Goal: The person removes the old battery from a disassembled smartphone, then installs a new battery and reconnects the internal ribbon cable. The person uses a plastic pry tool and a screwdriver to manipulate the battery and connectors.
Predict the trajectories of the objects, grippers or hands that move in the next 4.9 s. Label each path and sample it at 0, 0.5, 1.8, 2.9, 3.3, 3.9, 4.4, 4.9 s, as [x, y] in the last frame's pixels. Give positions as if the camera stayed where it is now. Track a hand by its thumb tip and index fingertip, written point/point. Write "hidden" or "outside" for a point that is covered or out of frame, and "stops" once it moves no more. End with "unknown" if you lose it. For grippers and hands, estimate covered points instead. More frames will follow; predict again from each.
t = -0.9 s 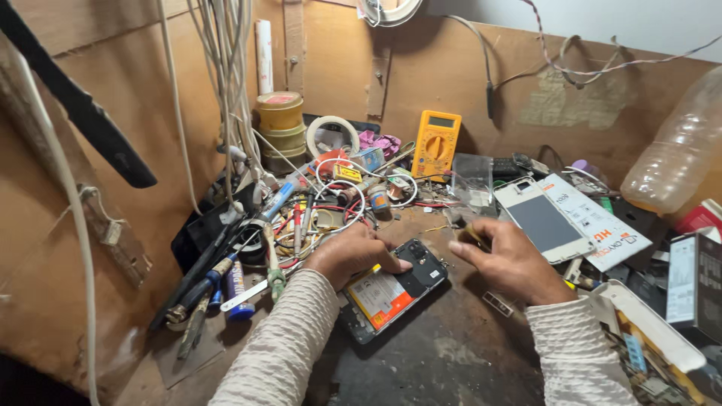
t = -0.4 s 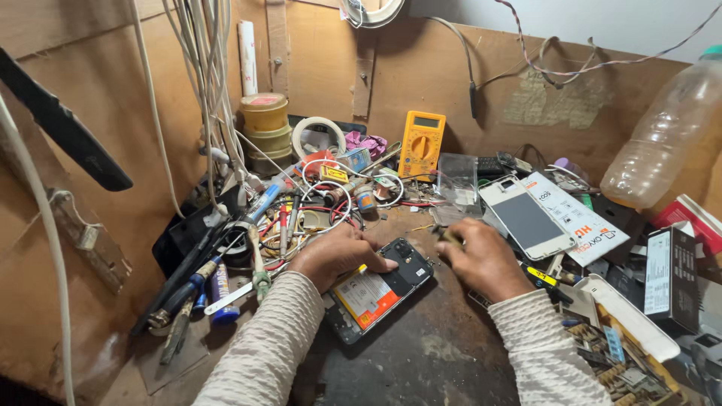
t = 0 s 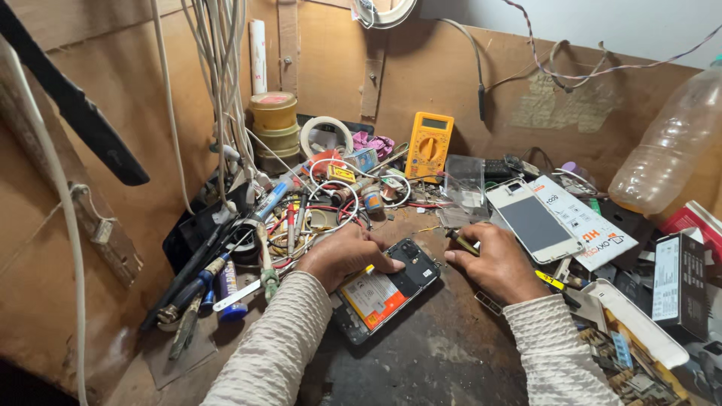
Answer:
small brass screwdriver with black cap: [466, 245] [458, 246] [457, 228] [457, 240] [457, 231] [408, 233] stops
left hand: [397, 269]/[394, 262] [398, 270]/[395, 266] [397, 266]/[390, 265] [396, 267]/[393, 267] [396, 264]/[394, 258] [396, 265]/[404, 250] stops
right hand: [447, 254]/[456, 242] [443, 251]/[455, 246] [447, 228]/[455, 223] [436, 248]/[454, 248] [439, 233]/[450, 243] [396, 242]/[394, 234] [398, 242]/[398, 241] [389, 244]/[400, 242]

